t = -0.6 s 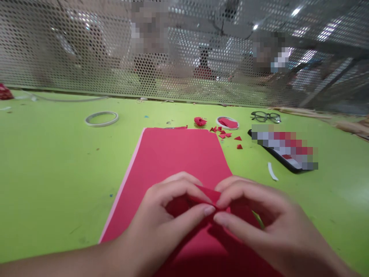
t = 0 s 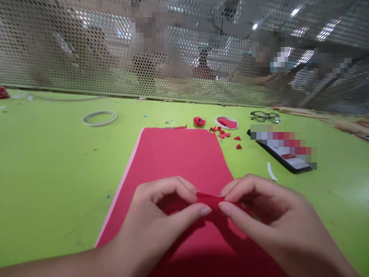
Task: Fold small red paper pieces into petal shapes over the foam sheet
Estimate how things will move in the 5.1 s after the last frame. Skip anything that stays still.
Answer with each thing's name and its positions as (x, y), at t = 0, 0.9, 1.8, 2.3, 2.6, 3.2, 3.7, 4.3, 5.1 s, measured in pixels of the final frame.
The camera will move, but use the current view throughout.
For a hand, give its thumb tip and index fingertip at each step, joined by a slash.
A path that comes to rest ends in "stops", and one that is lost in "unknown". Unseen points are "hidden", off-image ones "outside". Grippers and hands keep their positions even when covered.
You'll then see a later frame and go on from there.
small red paper piece: (210, 201) (210, 209) (209, 222) (204, 225) (205, 224) (213, 200) (210, 206) (209, 208) (217, 225)
left hand: (208, 208)/(201, 214) (216, 217)/(213, 242) (212, 227)/(207, 266) (206, 203)/(206, 225) (202, 204)/(204, 227) (217, 206)/(203, 225) (229, 226)/(214, 244) (222, 221)/(214, 246) (207, 204)/(222, 229)
right hand: (219, 200)/(230, 210) (215, 206)/(215, 218) (214, 218)/(216, 230) (217, 221)/(226, 234) (209, 224)/(217, 230) (218, 196)/(229, 208) (219, 204)/(227, 218) (214, 207)/(223, 213) unknown

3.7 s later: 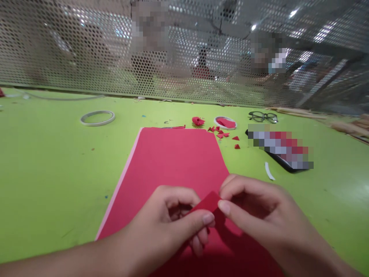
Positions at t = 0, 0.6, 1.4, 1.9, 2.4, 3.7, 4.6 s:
small red paper piece: (208, 205) (207, 207) (214, 224) (215, 207) (210, 206) (207, 217) (212, 220)
left hand: (226, 225)/(211, 243) (219, 220)/(211, 245) (205, 203)/(219, 229) (211, 206)/(218, 224) (212, 208)/(226, 237) (210, 218)/(212, 252) (210, 217)/(219, 240)

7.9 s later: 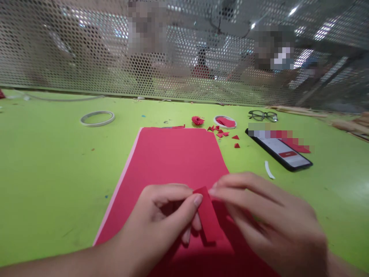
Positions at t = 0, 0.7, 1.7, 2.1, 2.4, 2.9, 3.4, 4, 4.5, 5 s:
small red paper piece: (208, 215) (202, 210) (210, 202) (211, 193) (204, 202) (202, 209) (202, 207) (212, 194) (212, 199) (212, 202)
left hand: (201, 198)/(198, 240) (202, 198)/(197, 221) (209, 189)/(206, 215) (217, 194)/(211, 205) (212, 192)/(199, 206) (207, 186)/(205, 201) (201, 183)/(197, 202) (212, 207)/(227, 206) (213, 208)/(222, 214) (213, 209)/(222, 227)
right hand: (227, 194)/(210, 206) (209, 201)/(204, 207) (195, 215)/(207, 227) (201, 219)/(210, 225) (204, 211)/(210, 231) (203, 215)/(213, 228) (224, 203)/(208, 228) (216, 193)/(219, 206) (214, 193)/(217, 200) (217, 199)/(215, 211)

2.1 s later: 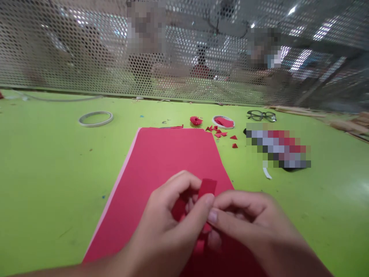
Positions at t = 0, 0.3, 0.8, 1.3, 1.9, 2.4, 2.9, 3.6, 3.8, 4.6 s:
small red paper piece: (206, 194) (200, 203) (198, 209) (197, 208) (208, 194) (208, 199) (208, 202) stops
left hand: (213, 195)/(206, 206) (208, 193)/(194, 207) (203, 187)/(200, 202) (197, 184)/(193, 203) (208, 207)/(222, 207) (209, 208)/(218, 215) (209, 210)/(217, 228) (210, 208)/(214, 227) (213, 205)/(215, 224) (210, 210)/(204, 242)
right hand: (196, 219)/(204, 226) (199, 212)/(205, 231) (199, 216)/(208, 228) (219, 203)/(204, 229) (212, 193)/(215, 207) (210, 194)/(212, 201) (212, 200)/(210, 211) (210, 201)/(207, 209) (211, 202)/(210, 208) (209, 205)/(211, 204)

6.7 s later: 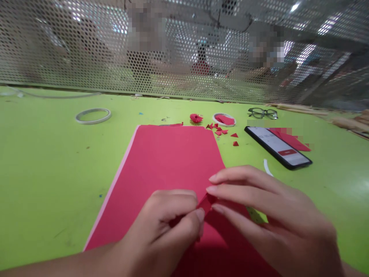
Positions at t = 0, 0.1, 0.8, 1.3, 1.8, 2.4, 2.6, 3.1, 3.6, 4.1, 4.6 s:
small red paper piece: (206, 203) (206, 202) (209, 198) (209, 195) (198, 190) (201, 193) (201, 193) (200, 191) (200, 198) (209, 191) (210, 212)
left hand: (200, 206)/(187, 244) (197, 204)/(186, 242) (210, 210)/(200, 234) (214, 208)/(208, 188) (204, 197)/(197, 188) (222, 199)/(203, 186) (227, 183)/(204, 169) (209, 206)/(197, 192) (200, 211)/(186, 197) (218, 204)/(208, 212) (212, 215)/(201, 226)
right hand: (221, 195)/(209, 202) (222, 198)/(208, 206) (222, 202)/(209, 222) (221, 202)/(207, 234) (214, 199)/(206, 209) (204, 205)/(213, 198) (206, 200)/(215, 199) (205, 198)/(213, 197) (197, 215)/(210, 203) (199, 211)/(223, 196) (207, 205)/(207, 208)

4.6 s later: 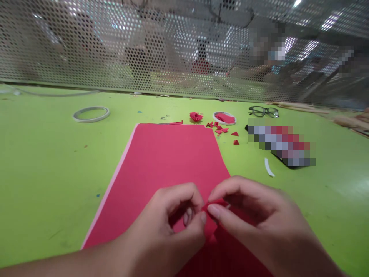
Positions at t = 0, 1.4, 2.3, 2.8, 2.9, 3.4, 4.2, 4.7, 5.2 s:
small red paper piece: (210, 213) (203, 215) (209, 207) (207, 211) (208, 214) (213, 221) (208, 215) (207, 216) (199, 213)
left hand: (212, 216)/(201, 228) (195, 200)/(191, 233) (205, 205)/(201, 227) (202, 214)/(201, 233) (204, 217)/(204, 236) (207, 215)/(199, 234) (206, 214)/(198, 230) (204, 216)/(194, 227) (206, 218)/(199, 233)
right hand: (207, 205)/(207, 209) (209, 216)/(205, 226) (207, 209)/(213, 207) (208, 209)/(211, 221) (209, 208)/(214, 219) (203, 209)/(212, 216) (202, 212)/(212, 214) (205, 209)/(210, 221) (203, 205)/(216, 218)

